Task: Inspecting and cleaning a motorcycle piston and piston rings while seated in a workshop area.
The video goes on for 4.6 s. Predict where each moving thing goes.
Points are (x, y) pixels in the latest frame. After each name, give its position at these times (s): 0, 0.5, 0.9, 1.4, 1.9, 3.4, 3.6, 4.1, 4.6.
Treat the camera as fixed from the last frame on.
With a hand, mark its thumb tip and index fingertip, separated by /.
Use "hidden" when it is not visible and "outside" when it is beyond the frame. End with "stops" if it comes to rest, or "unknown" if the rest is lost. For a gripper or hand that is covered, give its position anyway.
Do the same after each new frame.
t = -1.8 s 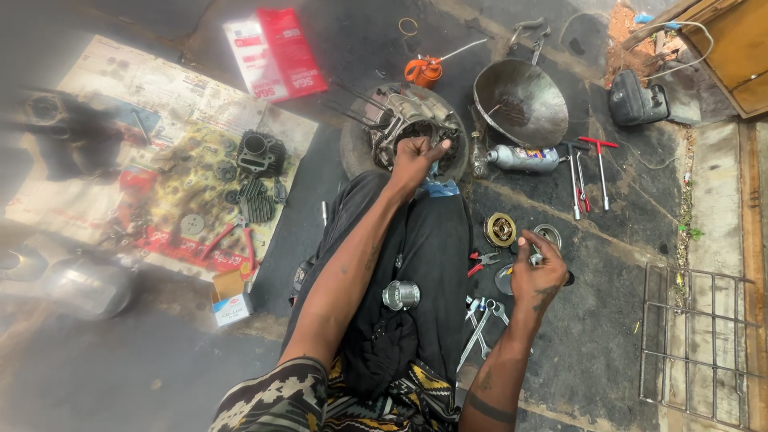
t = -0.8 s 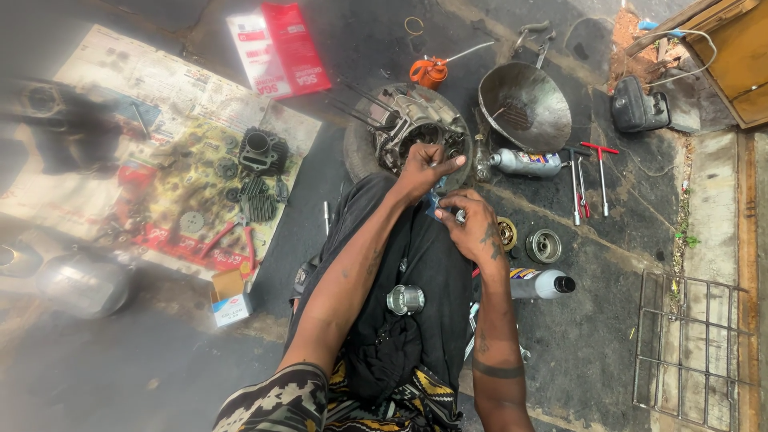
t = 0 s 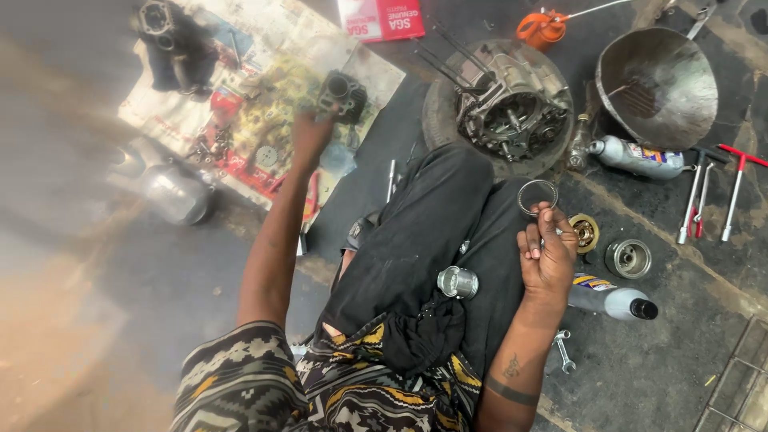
small blue plastic bag: (337, 160) (247, 191) stops
steel piston pin: (546, 215) (549, 226) (547, 239) (515, 241) (485, 232) hidden hidden hidden hidden
dark piston rings: (538, 198) (522, 194) (516, 212) (472, 204) (454, 214) (323, 271) (336, 261) (454, 236) (509, 262)
left hand: (337, 105)/(325, 117) (285, 160)/(267, 149) (503, 211)/(505, 185) (468, 197)/(473, 190) (449, 210)/(454, 201) (312, 270)/(318, 265) (322, 257)/(330, 251) (431, 233)/(443, 222) (479, 301)/(458, 282)
right hand: (550, 212)/(543, 208) (535, 208)/(531, 202) (529, 225)/(524, 218) (538, 231)/(536, 207) (466, 257)/(481, 235) (314, 189)/(300, 179) (319, 181)/(313, 175) (461, 238)/(462, 219) (524, 267)/(530, 257)

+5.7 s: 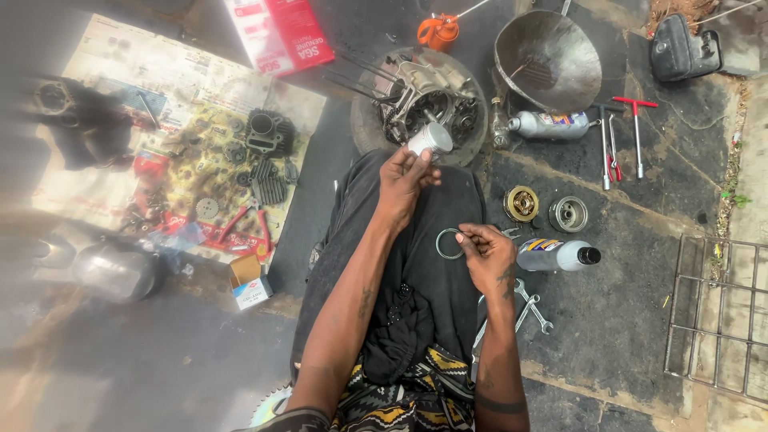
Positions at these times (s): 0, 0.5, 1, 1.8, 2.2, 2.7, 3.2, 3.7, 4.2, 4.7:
silver piston: (430, 142) (436, 151) (437, 152) (436, 156) (438, 158) (434, 153) (467, 113) (486, 112) (455, 126) (447, 128)
dark piston rings: (450, 244) (448, 244) (458, 244) (455, 257) (454, 223) (456, 217) stops
thin gold piston ring: hidden hidden hidden (441, 264) (425, 266) (421, 265) (502, 175) (564, 130) (505, 130) (476, 133)
left hand: (429, 149)/(430, 151) (431, 163)/(433, 161) (433, 163)/(436, 158) (434, 167)/(437, 166) (435, 169)/(438, 167) (432, 169)/(436, 160) (461, 130)/(464, 128) (475, 130)/(492, 120) (452, 141)/(462, 140) (445, 140)/(452, 138)
right hand: (458, 237)/(462, 226) (438, 267)/(444, 252) (454, 261)/(454, 250) (459, 273)/(459, 265) (467, 220)/(466, 216) (419, 267)/(431, 252) (512, 183)/(522, 178) (561, 152)/(574, 137) (511, 148)/(523, 136) (480, 145)/(487, 134)

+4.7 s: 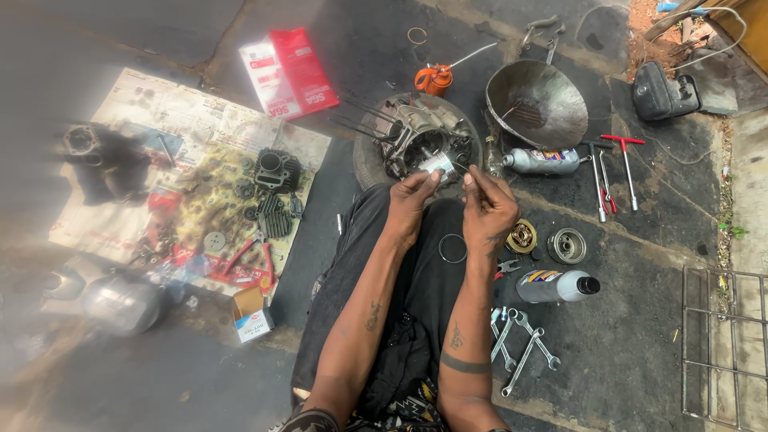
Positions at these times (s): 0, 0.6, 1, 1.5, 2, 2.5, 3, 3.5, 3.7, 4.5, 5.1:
silver piston: (438, 168) (442, 167) (442, 165) (440, 167) (443, 165) (453, 168) (462, 181) (469, 195) (470, 204) (465, 195) (463, 186)
left hand: (435, 176)/(442, 175) (440, 181)/(445, 174) (445, 184)/(446, 169) (443, 180)/(444, 173) (435, 174)/(442, 166) (439, 177)/(448, 171) (448, 185)/(457, 180) (460, 209)/(470, 196) (462, 217)/(472, 198) (462, 209)/(462, 187) (466, 211)/(467, 177)
right hand: (466, 178)/(471, 168) (455, 182)/(459, 175) (456, 180)/(458, 173) (448, 183)/(450, 175) (454, 187)/(463, 174) (470, 186)/(475, 178) (485, 185)/(494, 178) (493, 191)/(516, 182) (491, 193)/(513, 184) (468, 217)/(482, 189) (480, 207)/(489, 189)

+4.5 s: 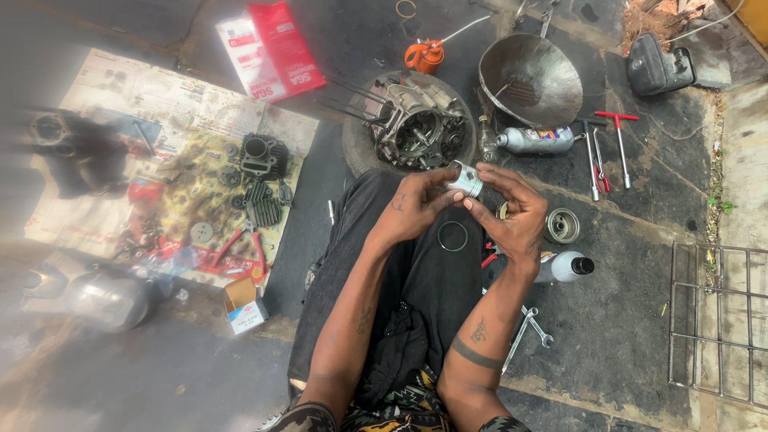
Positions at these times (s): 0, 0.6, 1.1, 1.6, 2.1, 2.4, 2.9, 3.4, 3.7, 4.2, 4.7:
silver piston: (464, 180) (462, 171) (466, 161) (466, 157) (469, 160) (470, 160) (463, 162) (466, 164) (466, 165) (479, 168) (476, 168)
left hand: (461, 195)/(461, 171) (466, 198)/(467, 162) (470, 190)/(444, 135) (467, 181)/(451, 136) (471, 182)/(451, 136) (470, 183)/(454, 137) (448, 167)/(459, 159) (434, 155)/(465, 167) (438, 158)/(466, 163) (451, 173)/(479, 161) (452, 178)/(475, 160)
right hand: (468, 202)/(482, 173) (480, 193)/(489, 173) (483, 184)/(493, 167) (478, 181)/(489, 165) (480, 180)/(492, 166) (484, 182)/(494, 168) (465, 187)/(488, 158) (463, 189)/(490, 159) (469, 188)/(499, 153) (491, 188)/(513, 151) (495, 188)/(513, 153)

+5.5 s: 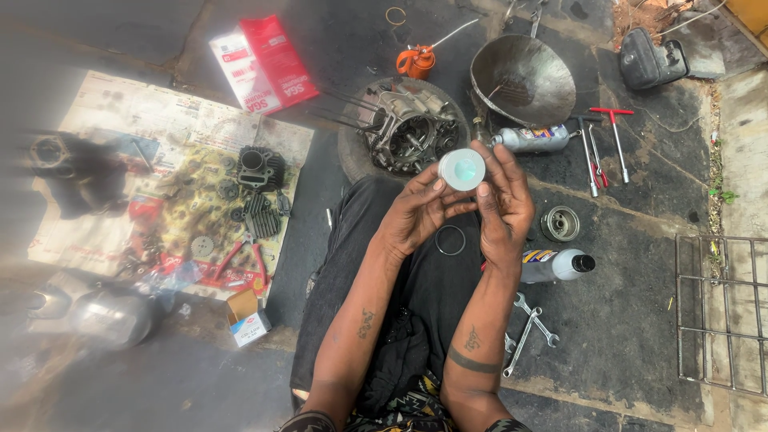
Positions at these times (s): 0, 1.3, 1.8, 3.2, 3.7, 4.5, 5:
silver piston: (462, 169) (455, 168) (448, 169) (435, 168) stops
left hand: (439, 180)/(460, 159) (443, 179)/(454, 170) (423, 168)/(444, 167) (419, 172)/(437, 170) stops
right hand: (483, 187)/(498, 149) (473, 182)/(488, 145) (434, 364)/(421, 336) (457, 260)/(459, 252) (469, 261)/(470, 255) (457, 298)/(460, 294) (484, 287)/(483, 280)

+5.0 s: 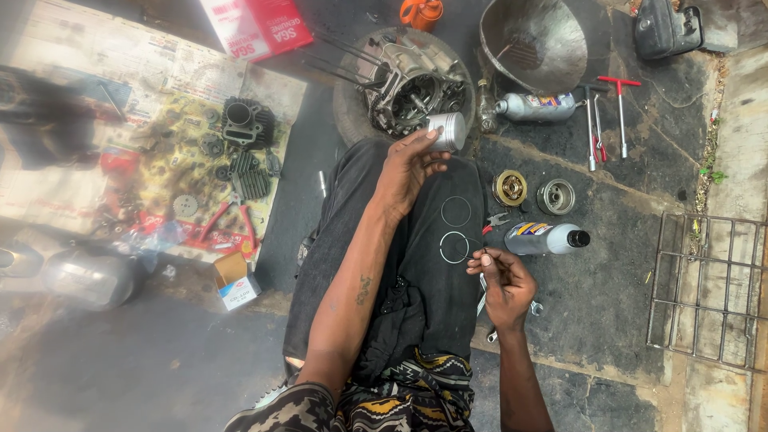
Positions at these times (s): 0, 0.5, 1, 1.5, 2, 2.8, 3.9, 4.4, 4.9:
silver piston: (446, 131) (445, 131) (443, 130) (442, 130) (443, 133) (461, 147) (465, 150) (473, 154) (476, 157)
dark piston rings: (456, 211) (456, 211) (456, 211) (456, 211) (465, 206) (479, 188) (480, 190) (487, 196) (486, 198)
left hand: (432, 133)/(447, 131) (431, 132)/(446, 130) (428, 132)/(444, 129) (430, 132)/(445, 130) (431, 135)/(445, 134) (479, 193)/(466, 148) (476, 196)/(471, 151) (479, 203)/(477, 156) (479, 208)/(480, 157)
right hand: (484, 259)/(483, 252) (496, 244)/(496, 241) (459, 268)/(463, 264) (444, 227)/(460, 216) (478, 213)/(478, 209) (473, 208)/(473, 203) (484, 205)/(476, 201) (467, 222)/(498, 179) (468, 216)/(490, 187)

